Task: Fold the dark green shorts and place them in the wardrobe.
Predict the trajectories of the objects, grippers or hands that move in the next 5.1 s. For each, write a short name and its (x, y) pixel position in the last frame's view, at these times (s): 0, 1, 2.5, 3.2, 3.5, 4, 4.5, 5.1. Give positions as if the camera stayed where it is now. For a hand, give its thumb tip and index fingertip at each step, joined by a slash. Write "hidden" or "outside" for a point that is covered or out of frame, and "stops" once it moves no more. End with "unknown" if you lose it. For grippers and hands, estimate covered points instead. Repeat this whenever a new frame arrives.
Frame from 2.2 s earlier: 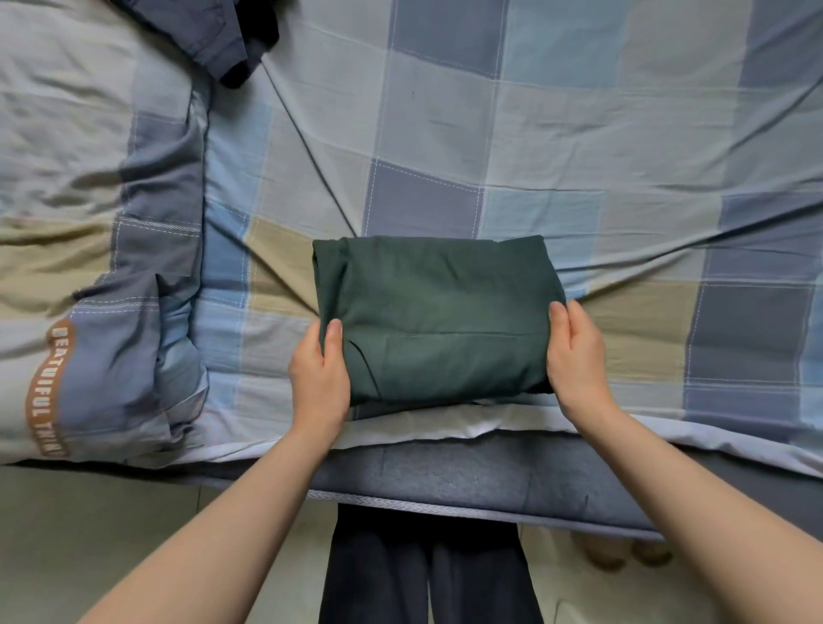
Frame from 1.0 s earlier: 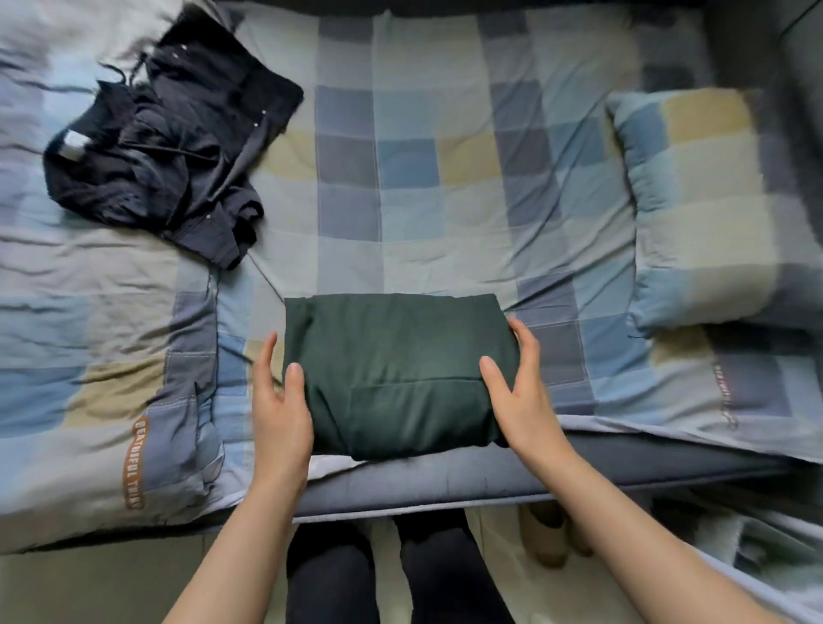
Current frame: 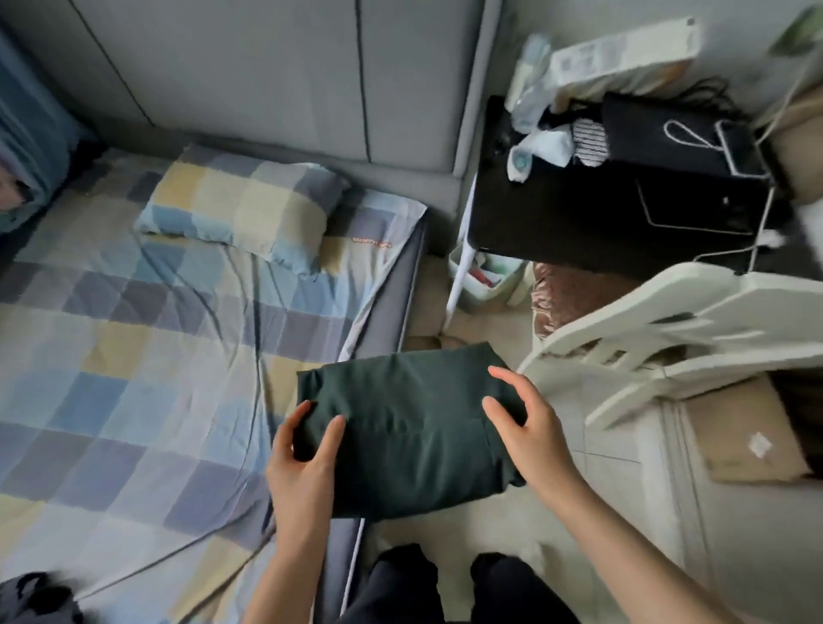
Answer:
dark green shorts: (409, 430) outside outside outside outside outside hidden hidden
left hand: (339, 417)/(317, 400) outside outside outside outside outside outside outside
right hand: (486, 399)/(485, 369) outside outside outside outside outside (666, 585)/(638, 561) outside

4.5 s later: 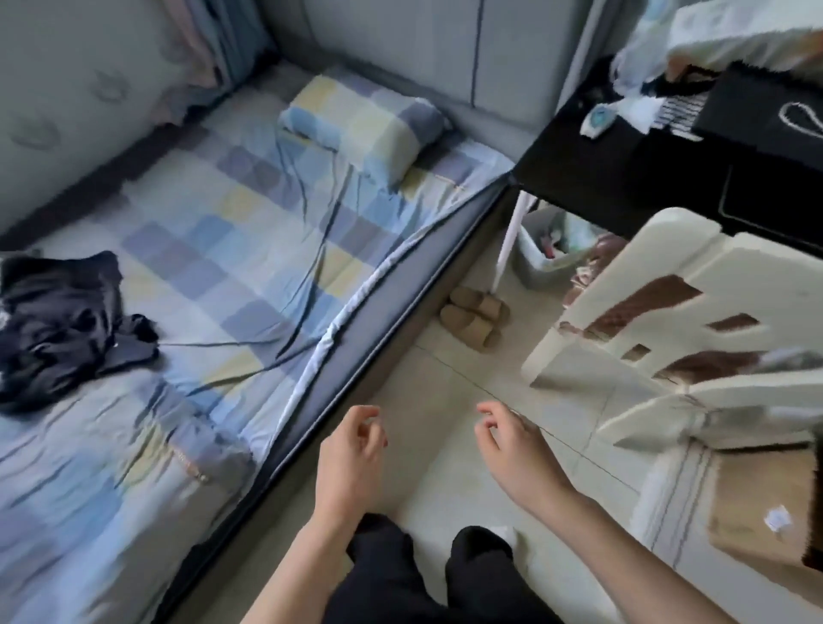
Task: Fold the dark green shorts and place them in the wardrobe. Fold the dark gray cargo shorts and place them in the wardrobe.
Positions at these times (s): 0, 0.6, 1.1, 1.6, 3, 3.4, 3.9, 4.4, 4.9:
dark gray cargo shorts: (67, 329) (67, 329) (67, 329) (67, 329) (101, 383) (39, 402) outside (25, 315) (124, 280)
left hand: (375, 425)/(384, 416) (69, 460)/(77, 453) (23, 412)/(34, 411) (36, 403)/(25, 403) (56, 434)/(44, 433) outside outside outside outside
right hand: (483, 420)/(477, 407) (187, 383)/(191, 376) (88, 318)/(98, 318) (100, 340)/(113, 331) (204, 353)/(199, 367) (65, 382)/(75, 377) outside outside (127, 132)/(105, 134)

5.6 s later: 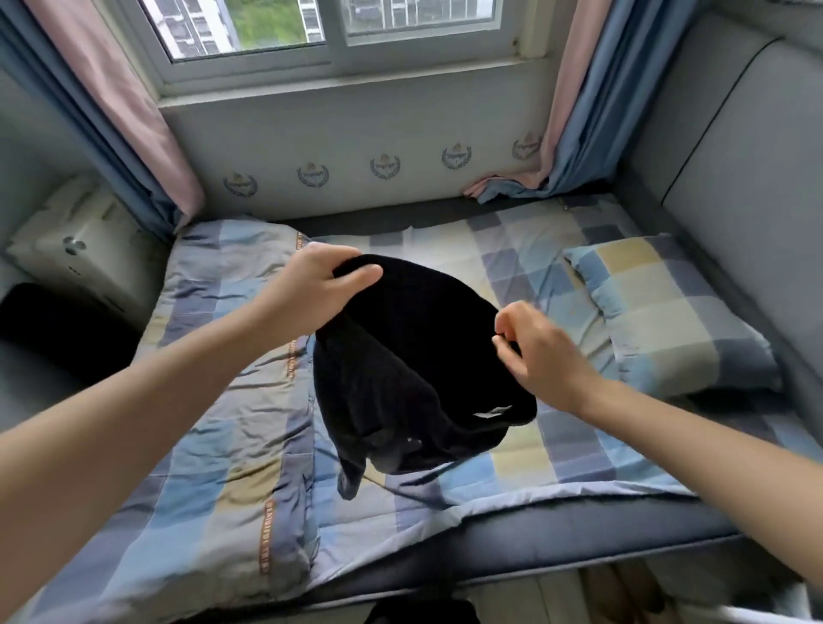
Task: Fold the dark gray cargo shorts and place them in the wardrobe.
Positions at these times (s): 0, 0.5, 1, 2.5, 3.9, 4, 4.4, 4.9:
dark gray cargo shorts: (411, 371) (363, 409) (384, 456) (373, 384) (426, 456) (424, 446) (424, 404) (423, 411)
left hand: (375, 268)/(351, 293) (302, 306)/(322, 271) (261, 423)/(262, 413) (242, 362)/(232, 347) (349, 379)/(345, 378) (349, 369)/(346, 368) (374, 349)/(363, 339) (424, 470)/(424, 442)
right hand: (496, 340)/(499, 328) (502, 439)/(504, 437) (492, 447)/(478, 439) (508, 350)/(503, 334) (479, 363)/(479, 363) (479, 352)/(480, 351) (477, 323)/(477, 329) (515, 431)/(521, 438)

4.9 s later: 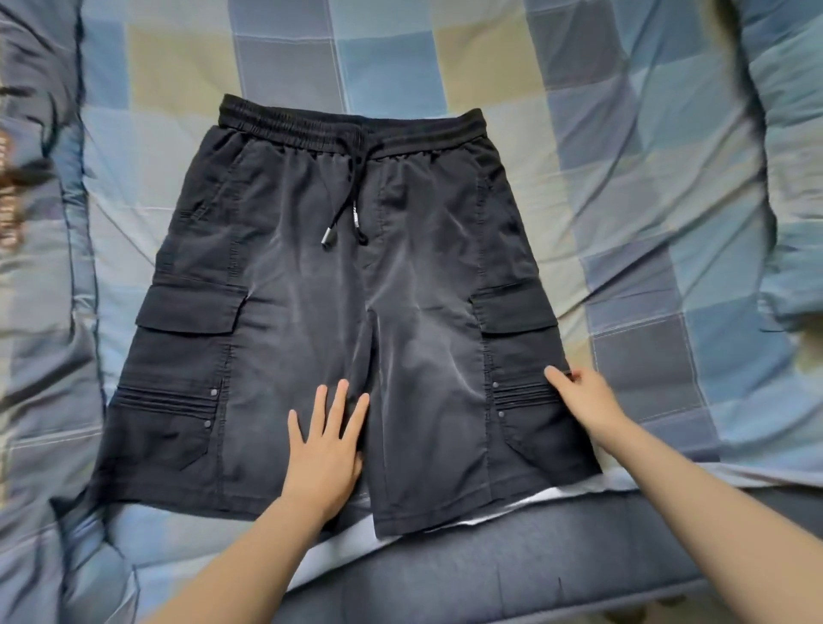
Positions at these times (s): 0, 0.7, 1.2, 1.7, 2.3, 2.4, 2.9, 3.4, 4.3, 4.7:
dark gray cargo shorts: (360, 315) (338, 319) (314, 317) (277, 339) (266, 332) (292, 324) (276, 321) (313, 348) (325, 345) (323, 342)
left hand: (358, 447)/(359, 391) (486, 369)/(483, 391) (421, 429)/(442, 400) (189, 451)/(180, 461) (103, 445)/(97, 439) (110, 433)/(94, 428) (128, 418)/(135, 423) (197, 491)/(223, 479) (390, 463)/(385, 375) (392, 472)/(385, 376)
right hand: (546, 370)/(551, 377) (488, 460)/(473, 431) (451, 208)/(455, 230) (323, 137)/(343, 135) (152, 122)/(174, 115) (191, 131)/(195, 123) (318, 392)/(322, 390) (449, 408)/(460, 378) (460, 381)/(441, 416) (432, 386)/(418, 388)

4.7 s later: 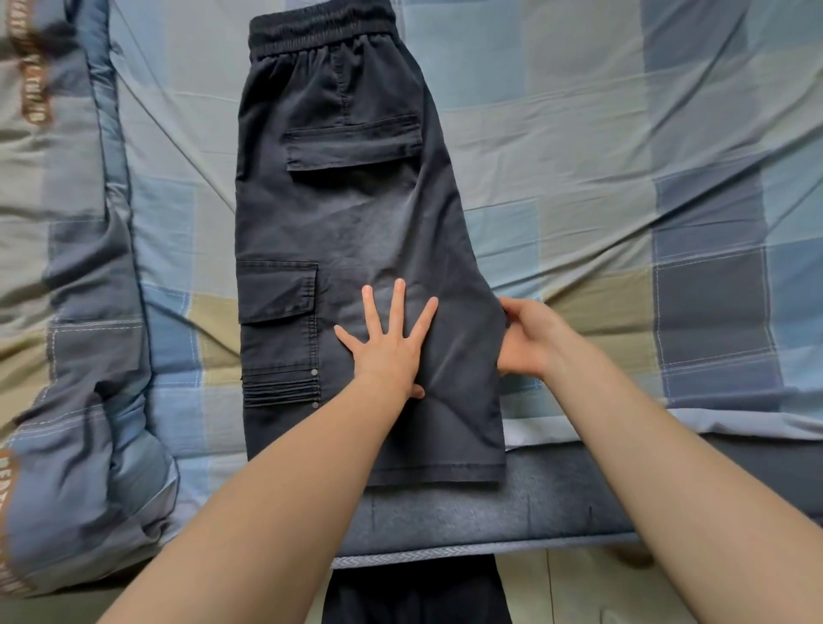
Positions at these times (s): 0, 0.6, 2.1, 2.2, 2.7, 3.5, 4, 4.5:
dark gray cargo shorts: (360, 257) (360, 256) (361, 268) (351, 270) (339, 267) (346, 270) (353, 272) (362, 289)
left hand: (427, 392)/(427, 293) (427, 394)/(423, 296) (510, 401)/(481, 353) (499, 363)/(454, 341) (408, 429)/(406, 437) (259, 368)/(311, 355) (268, 395)/(276, 383) (281, 422)/(286, 441)
right hand: (477, 304)/(462, 306) (484, 307)/(464, 273) (473, 283)/(487, 288) (444, 288)/(457, 288) (383, 300)/(391, 298) (450, 373)/(385, 374) (464, 362)/(450, 380) (474, 388)/(461, 410)

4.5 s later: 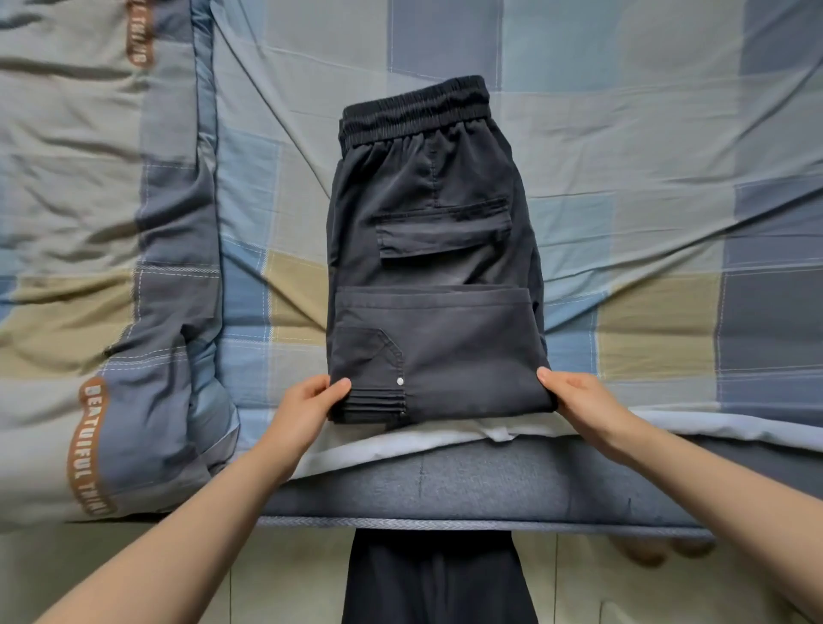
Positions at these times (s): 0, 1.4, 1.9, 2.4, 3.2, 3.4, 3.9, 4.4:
dark gray cargo shorts: (435, 264) (461, 389) (453, 325) (447, 335) outside hidden hidden hidden
left hand: (347, 384)/(349, 403) (357, 437)/(369, 430) (347, 328)/(361, 337) (378, 337)/(344, 320) (379, 573)/(316, 398) unknown
right hand: (535, 372)/(518, 392) (575, 407)/(573, 426) (555, 306)/(547, 296) (510, 336)/(559, 290) outside unknown

